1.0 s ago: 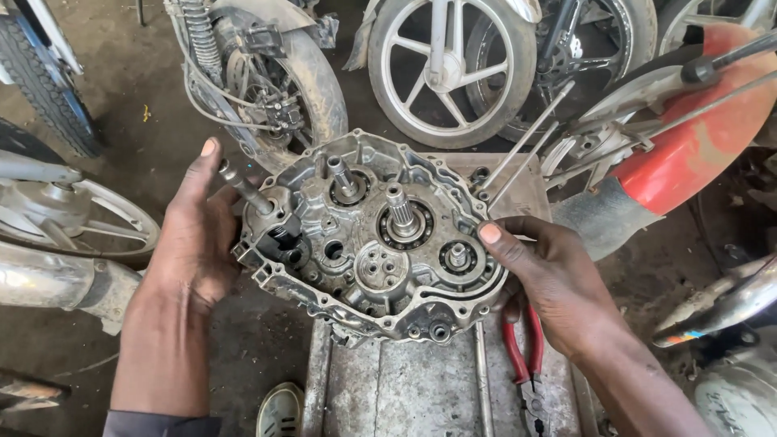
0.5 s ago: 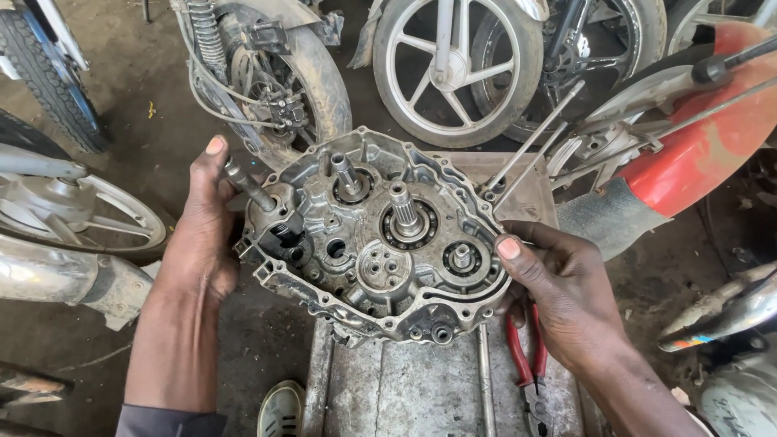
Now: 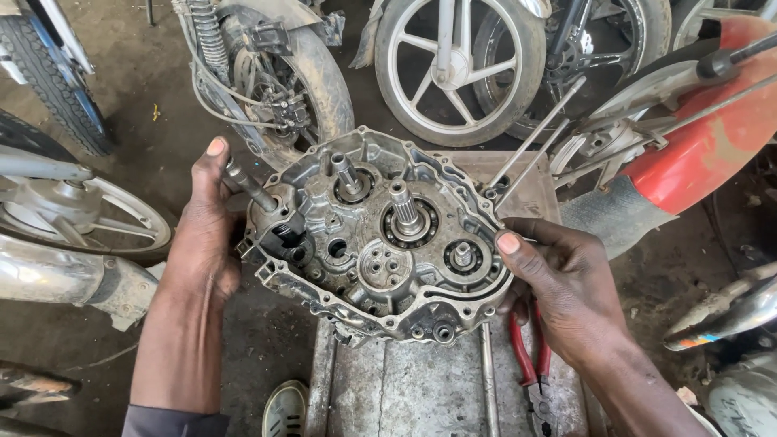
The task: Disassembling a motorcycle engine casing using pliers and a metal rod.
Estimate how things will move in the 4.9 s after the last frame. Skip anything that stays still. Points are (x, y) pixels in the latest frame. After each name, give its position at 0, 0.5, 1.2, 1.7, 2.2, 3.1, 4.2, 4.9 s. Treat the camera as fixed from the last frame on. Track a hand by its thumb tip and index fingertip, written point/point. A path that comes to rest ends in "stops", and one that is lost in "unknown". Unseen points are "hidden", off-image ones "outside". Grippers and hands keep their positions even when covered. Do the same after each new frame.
grey metal engine crankcase half: (375, 235) (373, 235) (379, 235) (385, 234) (386, 235) (394, 231) (438, 226) (423, 211)
left hand: (214, 141)/(246, 145) (206, 143)/(271, 161) (215, 153)/(263, 185) (222, 155)/(270, 183) (191, 164)/(252, 157) (225, 164)/(275, 182) (239, 162)/(293, 178) (175, 166)/(253, 144)
right hand: (498, 239)/(488, 229) (501, 232)/(489, 236) (507, 214)/(494, 211) (516, 208)/(503, 218) (514, 203)/(548, 252) (529, 195)/(535, 230) (606, 171)/(610, 221) (613, 201)/(575, 174)

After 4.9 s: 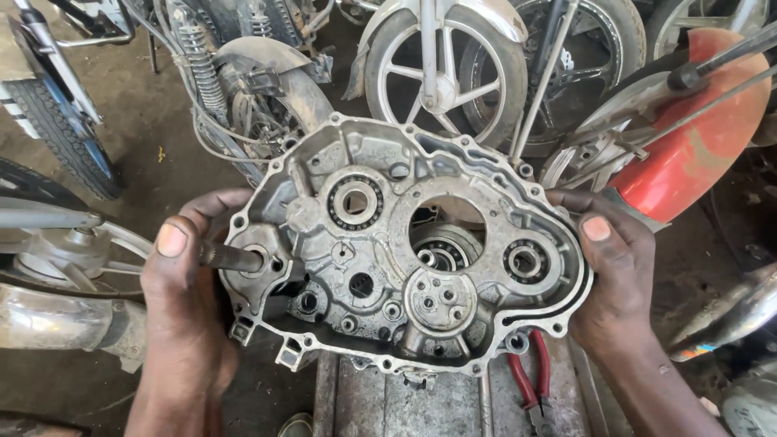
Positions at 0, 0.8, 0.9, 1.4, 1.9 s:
grey metal engine crankcase half: (403, 249) (392, 247) (392, 249) (433, 251) (423, 262)
left hand: (169, 232)/(244, 197) (163, 266)/(221, 201) (167, 269)/(228, 202) (265, 286)/(271, 196) (282, 291)/(285, 203)
right hand: (582, 228)/(550, 200) (587, 243)/(539, 199) (593, 241)/(540, 199) (619, 221)/(571, 209) (580, 241)/(547, 222)

